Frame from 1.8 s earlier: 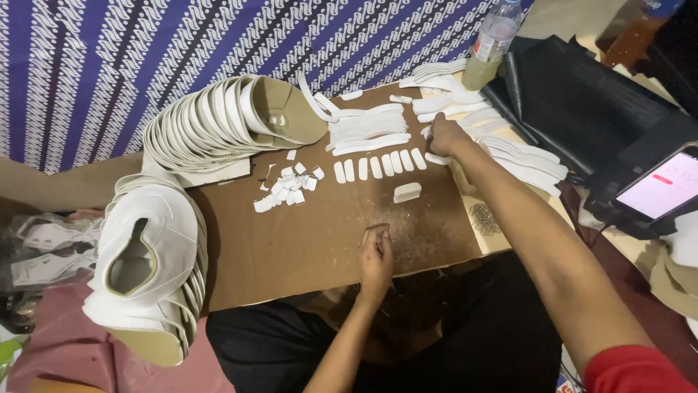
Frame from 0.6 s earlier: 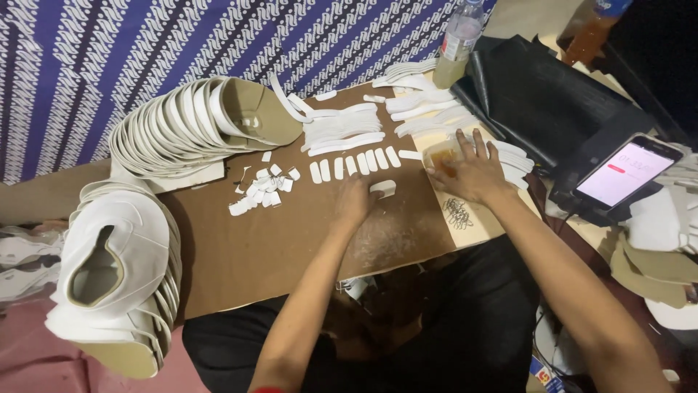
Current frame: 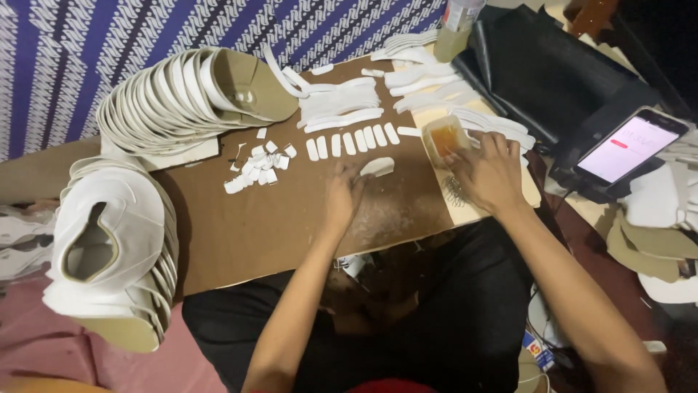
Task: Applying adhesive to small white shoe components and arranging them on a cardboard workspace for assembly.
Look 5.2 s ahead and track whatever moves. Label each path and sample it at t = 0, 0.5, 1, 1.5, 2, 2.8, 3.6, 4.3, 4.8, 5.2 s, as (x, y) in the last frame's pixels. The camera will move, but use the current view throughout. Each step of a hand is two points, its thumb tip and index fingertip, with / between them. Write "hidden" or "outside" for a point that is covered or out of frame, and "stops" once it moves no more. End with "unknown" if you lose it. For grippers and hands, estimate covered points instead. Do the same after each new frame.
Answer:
small white oblong shoe piece: (376, 166) (386, 217) (386, 216) (384, 217) (384, 218) (385, 219) (383, 219) (387, 216) stops
left hand: (372, 174)/(370, 170) (386, 223)/(377, 219) (385, 224)/(378, 217) (383, 222)/(377, 219) (383, 223)/(377, 220) (382, 238)/(365, 216) (377, 227)/(368, 221) (376, 224)/(369, 221) (377, 220)/(373, 220) (384, 218)/(380, 217)
right hand: (452, 167)/(459, 154) (458, 172)/(464, 155) (412, 226)/(416, 224) (399, 238)/(395, 216) (397, 234)/(402, 225) (391, 243)/(392, 234) (394, 236)/(397, 225) (418, 235)/(424, 221) (413, 237)/(425, 219) (411, 238)/(424, 219)

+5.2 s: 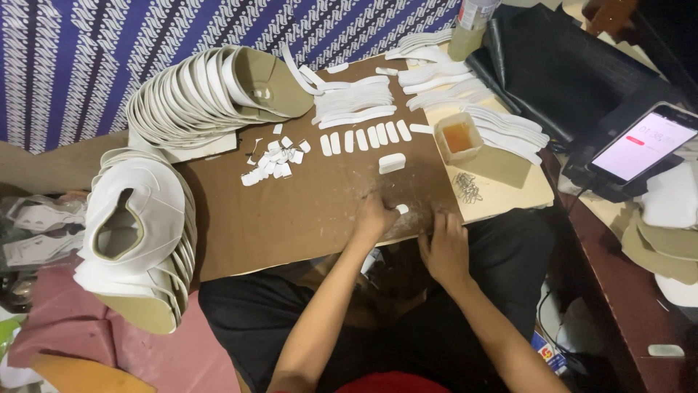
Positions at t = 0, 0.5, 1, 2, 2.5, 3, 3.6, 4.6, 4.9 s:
small white oblong shoe piece: (399, 210) (395, 211) (395, 210) (402, 213) (400, 214) (417, 181) (413, 177) (420, 147) (422, 150)
left hand: (394, 212)/(390, 211) (381, 201)/(379, 193) (379, 211)/(379, 208) (394, 205)/(389, 209) (404, 208)/(395, 209) (409, 176)/(399, 177) (410, 178)/(408, 177) (399, 201)/(402, 200) (402, 200)/(405, 199)
right hand: (420, 232)/(433, 213) (420, 230)/(431, 215) (418, 230)/(431, 214) (420, 229)/(433, 212) (420, 228)/(434, 212) (424, 224)/(441, 206) (425, 193)/(451, 173) (422, 160)/(441, 151) (428, 164)/(439, 156)

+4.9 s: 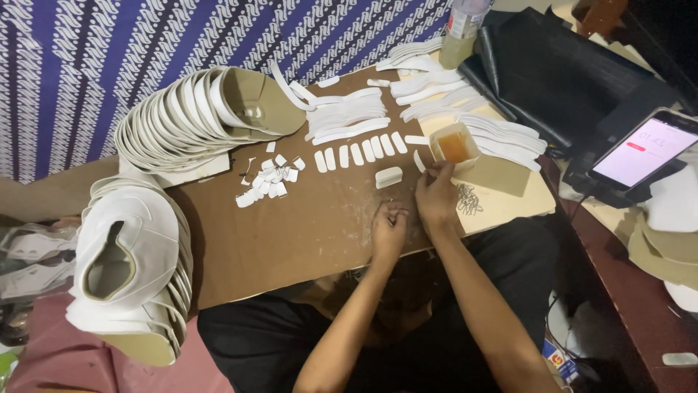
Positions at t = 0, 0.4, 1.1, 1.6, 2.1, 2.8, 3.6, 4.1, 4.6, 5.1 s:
small white oblong shoe piece: hidden hidden hidden hidden (389, 173) (402, 209) (405, 227) stops
left hand: (401, 214)/(403, 212) (418, 195)/(416, 181) (433, 195)/(421, 178) (426, 199)/(422, 195) (391, 179)/(385, 170) (403, 218)/(391, 216) (409, 235)/(400, 224) (406, 235)/(399, 227) (404, 236)/(399, 225) (381, 241)/(380, 227)
right hand: (425, 175)/(436, 167) (429, 176)/(436, 161) (437, 195)/(443, 169) (454, 182)/(465, 155) (437, 155)/(450, 146) (462, 168)/(470, 156) (427, 246)/(422, 231) (421, 251)/(420, 232) (421, 248)/(422, 236) (408, 261)/(399, 236)

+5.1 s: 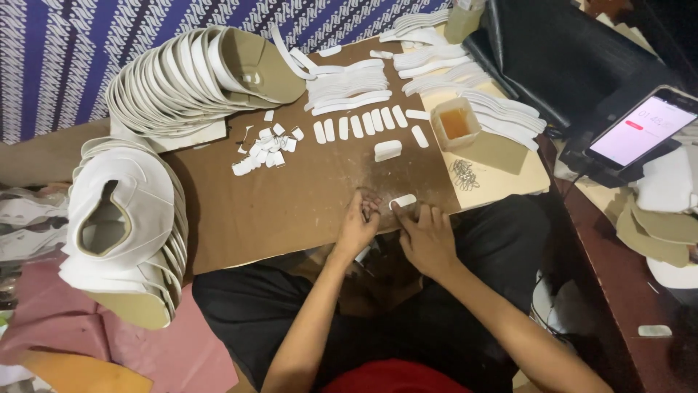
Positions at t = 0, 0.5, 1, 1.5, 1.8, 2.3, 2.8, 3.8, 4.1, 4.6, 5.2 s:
small white oblong shoe piece: (402, 201) (401, 202) (401, 201) (403, 201) (404, 201) (403, 200) (404, 201) (406, 200) (413, 199) (418, 157) (409, 156)
left hand: (377, 213)/(377, 199) (377, 211)/(376, 202) (392, 209)/(390, 198) (393, 208)/(389, 202) (393, 208)/(387, 203) (391, 208)/(386, 204) (390, 206)/(387, 203) (391, 198)/(384, 191) (425, 194)/(408, 180) (411, 164)/(405, 160) (406, 169)/(392, 168)
right hand: (403, 233)/(395, 208) (405, 229)/(399, 204) (417, 222)/(418, 206) (436, 215)/(441, 201) (437, 216)/(443, 205) (436, 215)/(443, 205) (435, 214)/(444, 201) (435, 214)/(444, 198) (431, 213)/(443, 197) (432, 209)/(452, 184) (415, 172)/(434, 160)

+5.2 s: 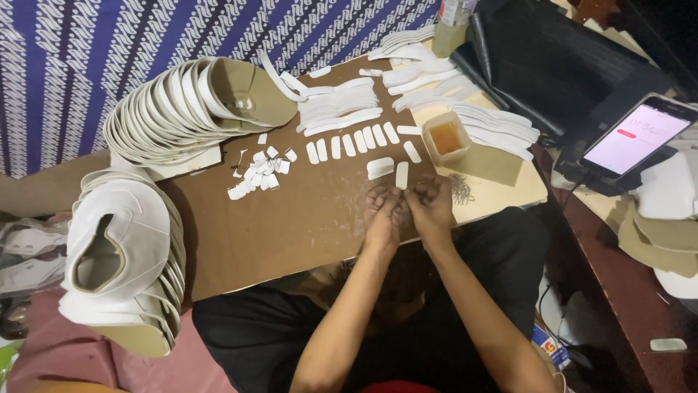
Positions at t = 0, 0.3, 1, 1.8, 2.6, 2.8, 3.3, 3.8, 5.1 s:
small white oblong shoe piece: (401, 175) (411, 167) (397, 156) stops
small white oblong shoe piece: hidden hidden hidden (371, 170) (365, 171) (364, 173) (356, 166) (349, 178) (387, 228)
left hand: (399, 188)/(386, 188) (382, 182)/(369, 179) (386, 178)/(381, 164) (372, 181)/(366, 173) (369, 176)/(362, 166) (369, 177)/(361, 167) (354, 172)/(355, 167) (351, 183)/(340, 175) (387, 227)/(376, 224)
right hand: (409, 191)/(428, 177) (421, 183)/(440, 169) (406, 164)/(417, 161) (409, 170)/(418, 160) (429, 138)/(441, 137) (439, 154)/(451, 156) (448, 161)/(457, 153) (447, 163)/(457, 154) (410, 244)/(408, 233)

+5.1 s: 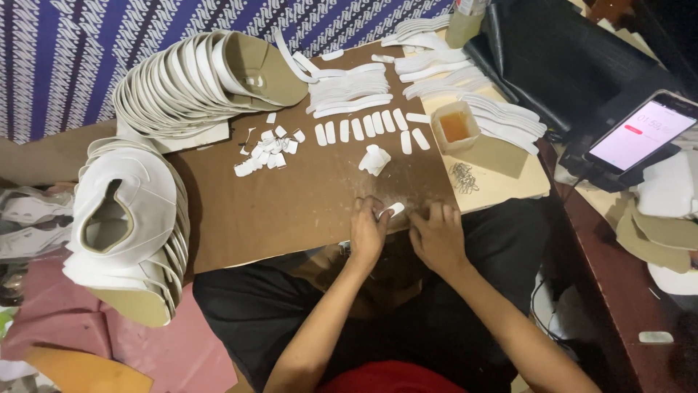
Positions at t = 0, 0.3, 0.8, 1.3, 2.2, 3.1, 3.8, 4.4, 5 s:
small white oblong shoe piece: (392, 211) (392, 212) (392, 210) (388, 213) (391, 211) (394, 209) (395, 208) (412, 155) (396, 155)
left hand: (391, 210)/(381, 207) (384, 208)/(380, 207) (359, 210)/(361, 205) (379, 221)/(375, 208) (384, 220)/(378, 216) (389, 217)/(382, 214) (389, 206)/(384, 201) (401, 159)/(392, 156) (393, 167)/(384, 169)
right hand: (413, 227)/(412, 217) (405, 233)/(393, 217) (398, 237)/(393, 229) (416, 221)/(412, 217) (430, 213)/(430, 203) (428, 215)/(432, 202) (430, 212)/(432, 197) (428, 212)/(432, 198) (402, 166)/(418, 155)

